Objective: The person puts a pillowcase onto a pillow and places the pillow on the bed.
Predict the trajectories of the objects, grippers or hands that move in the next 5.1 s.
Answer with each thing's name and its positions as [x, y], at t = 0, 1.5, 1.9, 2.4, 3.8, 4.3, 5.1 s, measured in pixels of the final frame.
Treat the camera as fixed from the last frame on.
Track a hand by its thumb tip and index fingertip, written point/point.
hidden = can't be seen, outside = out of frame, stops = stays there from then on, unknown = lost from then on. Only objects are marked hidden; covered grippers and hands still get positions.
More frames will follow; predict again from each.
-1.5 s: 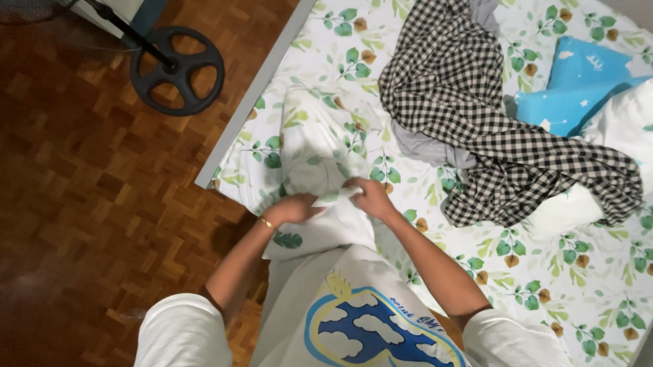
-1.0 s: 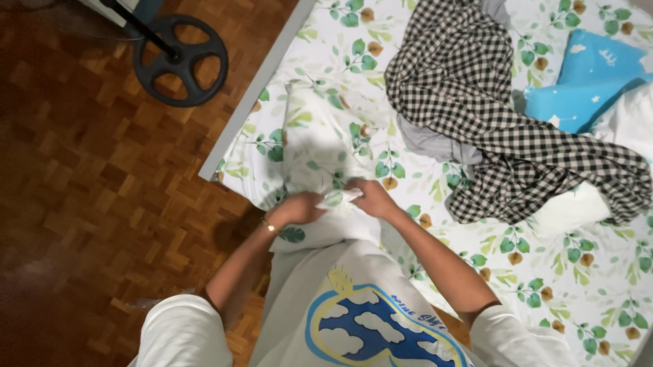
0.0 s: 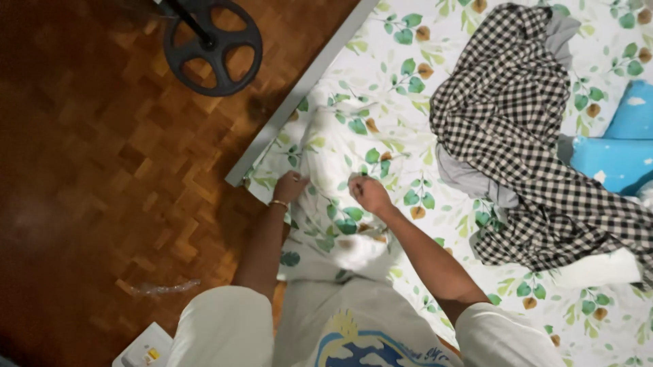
leaf-print pillowcase: [333, 175] [357, 164] [361, 169] [366, 172] [349, 180] [363, 165] [403, 157]
white pillow with teal leaves: [337, 255] [329, 244] [328, 243] [332, 250] [348, 247] [361, 252] [367, 243]
left hand: [309, 180]/[298, 177] [318, 208]/[317, 209] [314, 210]/[313, 212] [316, 205]/[314, 205] [365, 231]/[371, 214] [358, 225]/[371, 200] [350, 201]/[364, 186]
right hand: [355, 188]/[352, 186] [362, 199]/[359, 193] [358, 217]/[356, 212] [362, 213]/[360, 212] [379, 229]/[382, 212] [398, 213]/[388, 201] [390, 216]/[383, 191]

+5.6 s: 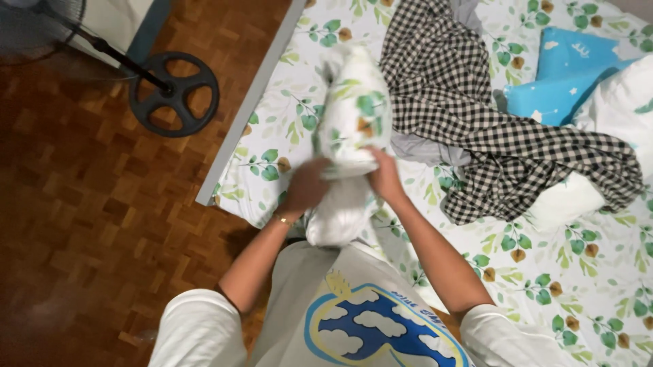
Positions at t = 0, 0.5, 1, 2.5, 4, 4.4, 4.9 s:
leaf-print pillowcase: [353, 112] [353, 128] [334, 125] [328, 147] [341, 151] [338, 155] [341, 148]
white pillow with teal leaves: [341, 209] [350, 214] [337, 216] [339, 227] [339, 229] [341, 234] [347, 219]
left hand: [329, 180]/[328, 163] [336, 194]/[345, 181] [328, 180]/[330, 169] [330, 207]/[328, 205] [334, 206]/[340, 197] [335, 216]/[339, 211] [325, 194]/[333, 176]
right hand: [368, 168]/[355, 152] [371, 175]/[368, 155] [351, 175]/[347, 164] [366, 198]/[354, 181] [369, 203]/[361, 191] [367, 207]/[358, 198] [390, 185]/[384, 177]

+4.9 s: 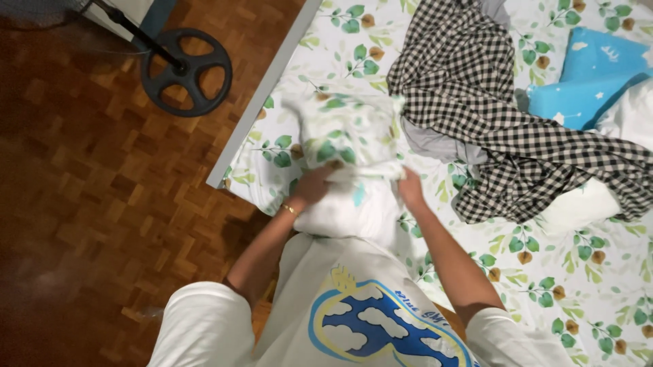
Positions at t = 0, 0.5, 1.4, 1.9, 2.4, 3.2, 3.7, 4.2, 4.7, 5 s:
leaf-print pillowcase: [349, 135] [376, 137] [387, 148] [462, 126] [406, 128] [382, 121] [348, 136] [349, 137] [349, 142] [340, 132]
white pillow with teal leaves: [352, 208] [365, 212] [382, 219] [392, 218] [375, 205] [357, 207] [347, 222] [345, 222] [348, 224] [346, 214]
left hand: [331, 181]/[340, 163] [341, 173]/[349, 160] [371, 193]/[374, 180] [381, 181]/[382, 159] [365, 177]/[367, 161] [356, 174]/[370, 161] [342, 199]/[341, 197] [338, 203]/[331, 205] [343, 210]/[335, 210] [346, 197]/[347, 174]
right hand: [397, 175]/[392, 166] [371, 180]/[365, 165] [424, 193]/[417, 183] [391, 184]/[380, 162] [411, 178]/[405, 161] [383, 181]/[378, 172] [375, 188]/[367, 178] [380, 197]/[366, 182] [371, 203]/[366, 181] [385, 185]/[375, 160]

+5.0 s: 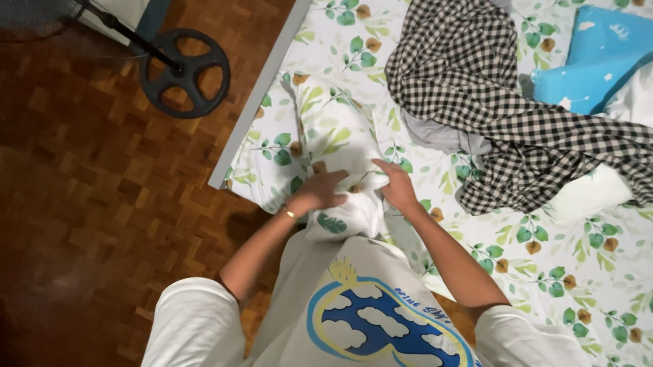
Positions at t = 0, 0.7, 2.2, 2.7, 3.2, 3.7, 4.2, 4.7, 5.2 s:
leaf-print pillowcase: [337, 133] [339, 126] [356, 134] [370, 140] [367, 130] [369, 112] [356, 103] [381, 116] [380, 121]
white pillow with teal leaves: [345, 214] [343, 214] [354, 204] [366, 212] [374, 216] [372, 194] [359, 200] [353, 208] [355, 216]
left hand: [344, 198]/[345, 174] [333, 175]/[341, 165] [315, 173]/[317, 163] [346, 179]/[354, 169] [359, 188]/[369, 172] [352, 165]/[360, 155] [342, 149]/[347, 143] [341, 170]/[341, 157] [354, 199]/[342, 202]
right hand: [384, 184]/[372, 159] [367, 193]/[362, 186] [407, 160]/[400, 149] [380, 201]/[381, 177] [400, 190]/[393, 176] [415, 157]/[413, 142] [367, 175]/[368, 156] [382, 185]/[377, 180] [383, 197]/[377, 188]

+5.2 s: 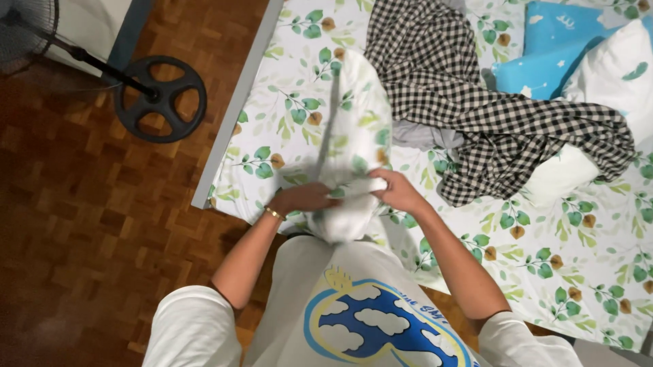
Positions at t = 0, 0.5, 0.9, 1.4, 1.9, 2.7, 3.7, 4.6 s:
leaf-print pillowcase: [357, 124] [345, 128] [349, 134] [348, 138] [373, 143] [356, 166] [346, 168] [343, 163]
left hand: [340, 202]/[329, 206] [334, 201]/[330, 203] [333, 179]/[337, 168] [330, 201]/[330, 181] [302, 202]/[299, 193] [338, 136]/[324, 137] [322, 151]/[319, 153] [338, 145]/[332, 149]
right hand: [368, 197]/[361, 189] [364, 202]/[359, 181] [365, 207]/[377, 210] [378, 184]/[379, 176] [343, 194]/[334, 173] [397, 156]/[400, 160] [388, 170]/[387, 172] [339, 147]/[341, 131]

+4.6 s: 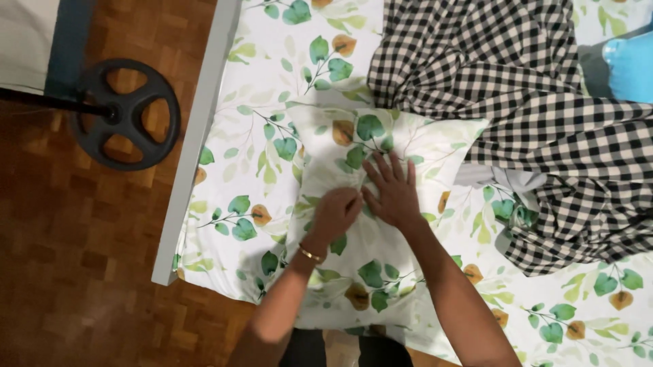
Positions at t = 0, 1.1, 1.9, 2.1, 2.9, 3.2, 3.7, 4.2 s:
leaf-print pillowcase: [369, 219] [373, 209] [375, 227] [375, 230] [387, 222] [377, 220] [361, 226] [372, 224]
left hand: [359, 196]/[352, 201] [354, 163]/[358, 144] [379, 182]/[378, 159] [378, 180]/[375, 155] [365, 268]/[353, 251] [346, 292]/[350, 286] [337, 303]/[336, 299] [336, 296]/[335, 291]
right hand: [363, 188]/[366, 161] [363, 174]/[372, 150] [410, 186]/[437, 163] [408, 186]/[432, 163] [438, 275]/[447, 265] [389, 304]/[397, 286] [379, 307]/[379, 300] [388, 317]/[383, 311]

